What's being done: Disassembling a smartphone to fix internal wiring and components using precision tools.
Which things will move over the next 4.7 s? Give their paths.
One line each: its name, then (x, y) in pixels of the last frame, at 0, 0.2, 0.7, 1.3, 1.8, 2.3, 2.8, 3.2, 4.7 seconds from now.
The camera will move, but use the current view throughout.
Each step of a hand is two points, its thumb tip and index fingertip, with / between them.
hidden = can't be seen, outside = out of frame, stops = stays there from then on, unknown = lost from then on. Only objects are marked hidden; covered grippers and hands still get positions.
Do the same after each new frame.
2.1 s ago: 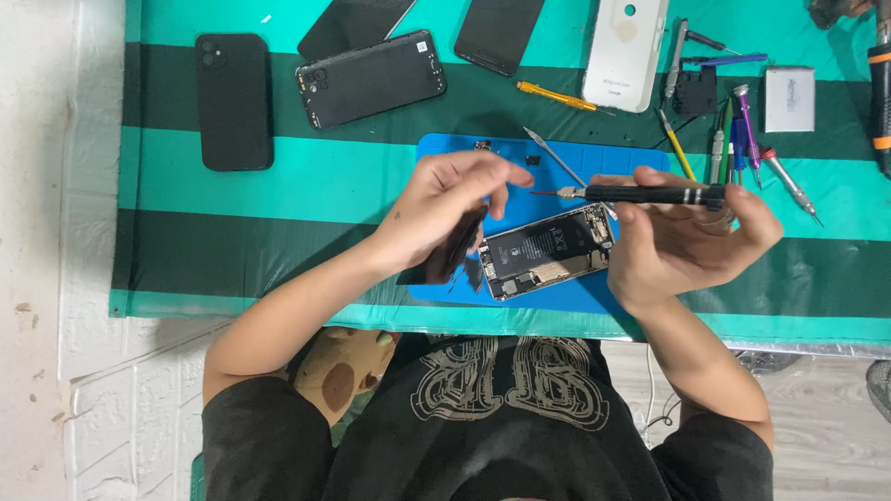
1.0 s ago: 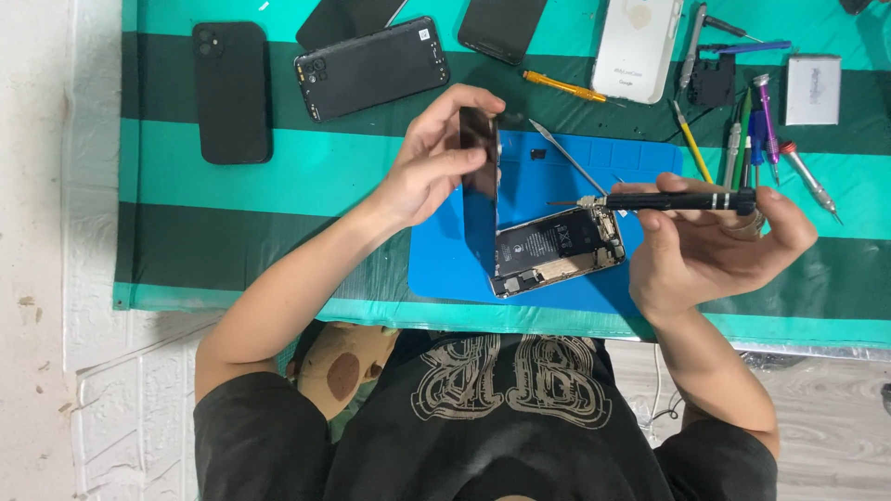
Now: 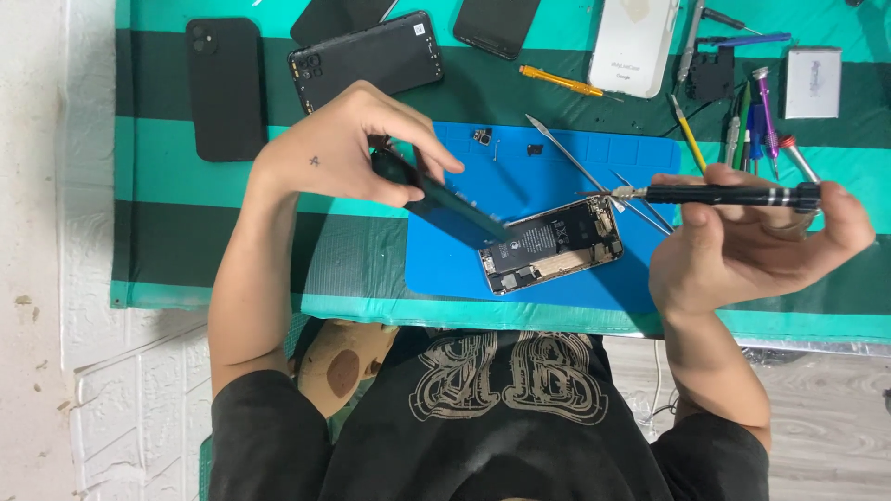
phone display assembly with metal backplate: (443, 195) (486, 189) (511, 203) stops
black precision screwdriver with silver rings: (713, 195) (731, 187) (654, 181) (585, 219) (576, 217) (576, 219) (583, 215) (589, 202) (595, 158)
left hand: (429, 199)/(460, 174) (469, 188)/(497, 176) (527, 216)/(524, 200) (531, 209)/(525, 205) (524, 207)/(518, 214) (524, 207)/(515, 213) (523, 205)/(517, 213) (524, 204)/(518, 212) (531, 208)/(524, 203)
right hand: (705, 203)/(820, 199) (725, 191)/(846, 192) (651, 196)/(738, 174) (579, 231)/(632, 218) (570, 226)/(615, 221) (573, 230)/(619, 219) (579, 225)/(628, 210) (587, 210)/(649, 183) (599, 159)/(651, 108)

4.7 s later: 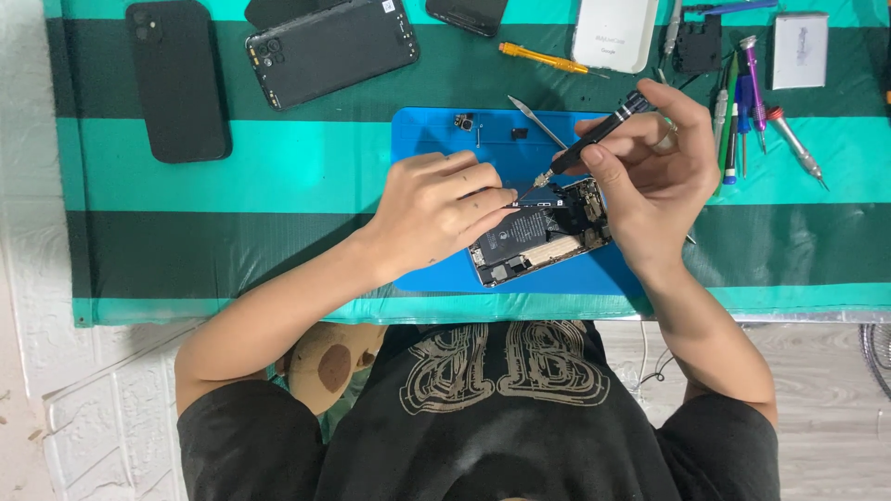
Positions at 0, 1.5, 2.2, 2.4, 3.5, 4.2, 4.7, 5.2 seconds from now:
black precision screwdriver with silver rings: (585, 145) (573, 142) (574, 142) (575, 142) (593, 167) (548, 213) stops
right hand: (588, 145)/(643, 89) (581, 140)/(618, 87) (584, 139)/(619, 87) (584, 138)/(621, 87) (600, 170)/(654, 132) (539, 229)/(568, 220) (533, 221)/(572, 218) (534, 224)/(561, 217)

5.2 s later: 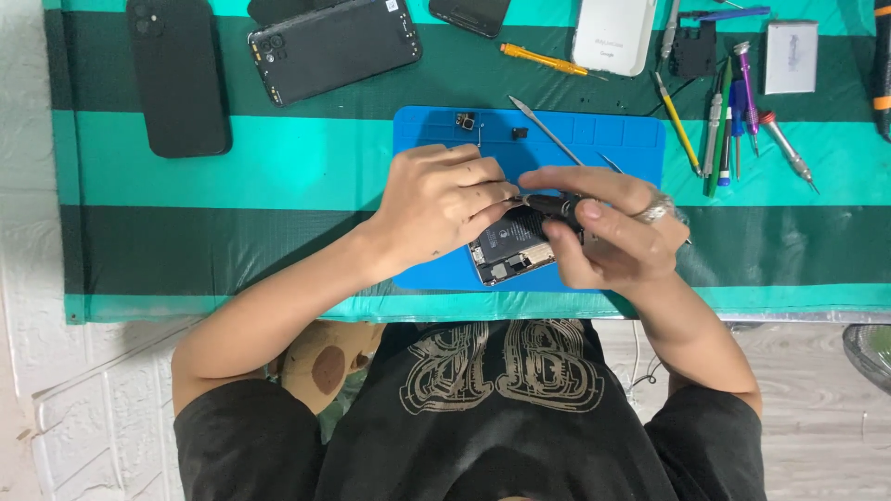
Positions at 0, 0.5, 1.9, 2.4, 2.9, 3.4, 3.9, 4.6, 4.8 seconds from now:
phone display assembly with metal backplate: (494, 195) (495, 194) (498, 211) (495, 213) (493, 214) (494, 213) (495, 199) (492, 183) (493, 184)
black precision screwdriver with silver rings: (550, 205) (544, 218) (641, 96) (613, 111) (636, 105) (633, 107) (658, 106) (623, 146) (617, 151)
left hand: (513, 190)/(505, 200) (516, 188)/(505, 199) (508, 219)/(506, 229) (512, 234)/(500, 240) (513, 232)/(499, 239) (512, 231)/(498, 240) (511, 205)/(517, 209) (530, 188)/(524, 172) (535, 196)/(527, 179)
right hand: (540, 219)/(569, 210) (527, 225)/(548, 230) (651, 99)/(655, 93) (634, 100)/(631, 93) (649, 80)/(651, 85) (648, 82)/(646, 84) (692, 85)/(687, 82) (667, 116)/(656, 112) (658, 125)/(641, 125)

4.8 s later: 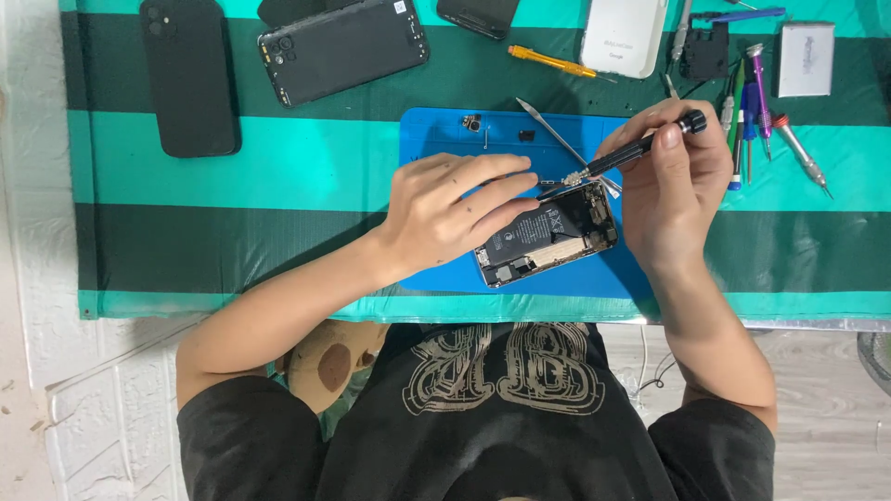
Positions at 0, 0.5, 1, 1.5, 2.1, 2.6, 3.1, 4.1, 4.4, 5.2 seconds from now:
phone display assembly with metal backplate: (497, 188) (498, 192) (499, 192) (499, 193) (500, 191) (499, 190) (499, 189) (521, 182) (512, 210) (464, 158)
black precision screwdriver with silver rings: (622, 156) (614, 157) (615, 156) (606, 159) (601, 156) (597, 153) (602, 160) (749, 149) (712, 257) (760, 216)
left hand: (538, 200)/(531, 182) (532, 196)/(532, 189) (531, 198)/(530, 192) (533, 202)/(526, 196) (519, 191)/(527, 193) (518, 188)/(526, 190) (523, 182)/(528, 182) (508, 197)/(497, 203) (490, 209)/(491, 228) (485, 129)/(480, 125)
right hand: (664, 130)/(647, 130) (655, 131)/(641, 130) (655, 128)/(643, 128) (644, 133)/(634, 134) (647, 128)/(630, 131) (637, 126)/(618, 131) (645, 140)/(630, 138) (824, 146)/(800, 127) (753, 289)/(770, 260) (827, 240)/(828, 214)

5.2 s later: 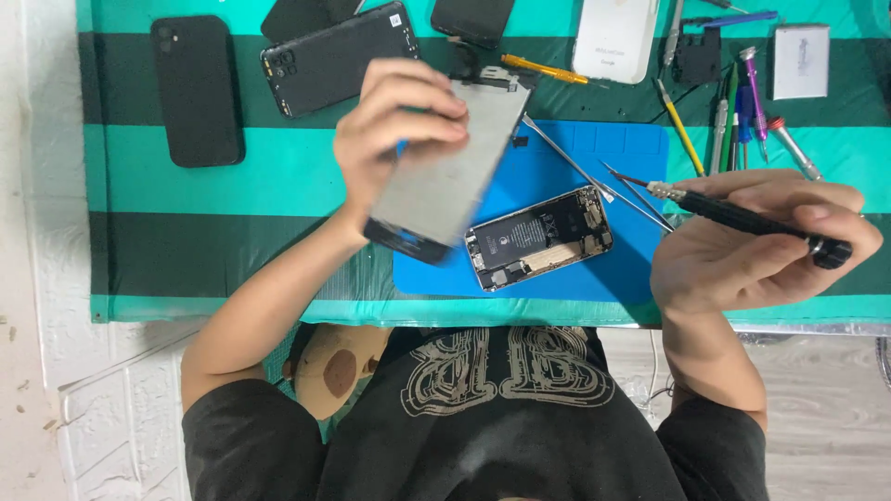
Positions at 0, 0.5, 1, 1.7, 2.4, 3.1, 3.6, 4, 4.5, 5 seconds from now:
phone display assembly with metal backplate: (448, 164) (374, 157) (371, 164) (391, 143) (406, 99) (398, 95) (443, 115) (461, 100) (454, 71) (444, 69)
black precision screwdriver with silver rings: (734, 217) (732, 215) (710, 217) (695, 221) (699, 215) (704, 202) (676, 104) (689, 99) (669, 116) (649, 137)
left hand: (467, 136)/(462, 132) (376, 121)/(441, 106) (404, 133)/(458, 80) (418, 206)/(446, 39) (471, 159)/(399, 19) (462, 163)/(420, 15) (497, 190)/(502, 143) (493, 174)/(476, 113) (486, 160)/(443, 69) (483, 164)/(443, 81)
right hand: (799, 239)/(799, 214) (801, 239)/(789, 209) (774, 235)/(766, 207) (755, 235)/(750, 209) (757, 229)/(753, 204) (765, 221)/(761, 190) (748, 83)/(715, 73) (743, 79)/(703, 71) (714, 95)/(692, 89) (708, 118)/(685, 106)

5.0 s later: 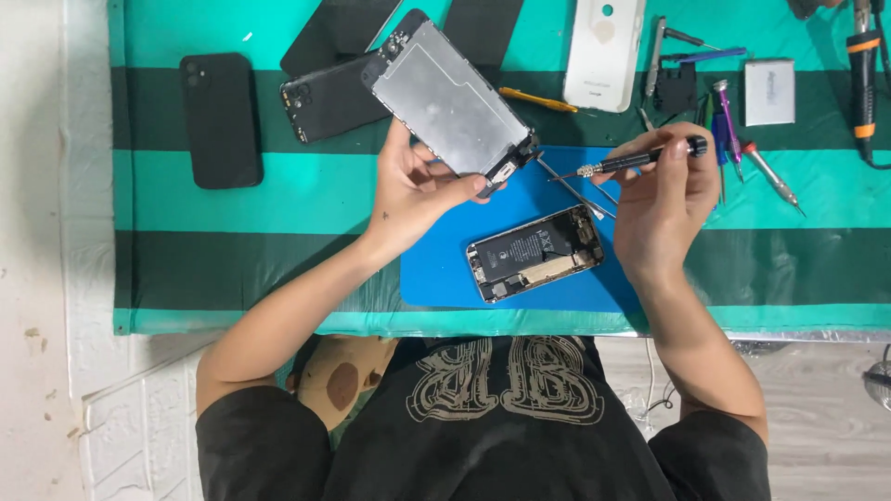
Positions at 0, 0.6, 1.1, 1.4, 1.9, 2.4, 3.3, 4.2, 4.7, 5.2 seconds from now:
phone display assembly with metal backplate: (448, 102) (430, 114) (464, 139) (462, 137) (464, 138) (465, 138) (478, 156) stops
black precision screwdriver with silver rings: (632, 160) (585, 239) (568, 226) (561, 224) (555, 224) (549, 223) (533, 220) stops
left hand: (484, 184)/(447, 112) (479, 194)/(429, 118) (485, 211)/(463, 153) (485, 211)/(463, 157) (489, 209)/(465, 158) (485, 206)/(465, 159) (496, 219)/(481, 162) stops
right hand: (683, 144)/(663, 133) (614, 263)/(615, 241) (583, 233)/(593, 217) (575, 226)/(584, 206) (564, 226)/(575, 205) (557, 227)/(571, 204) (538, 222)/(556, 213) (527, 228)/(542, 228) (525, 222)/(544, 219) (525, 224)/(553, 224)

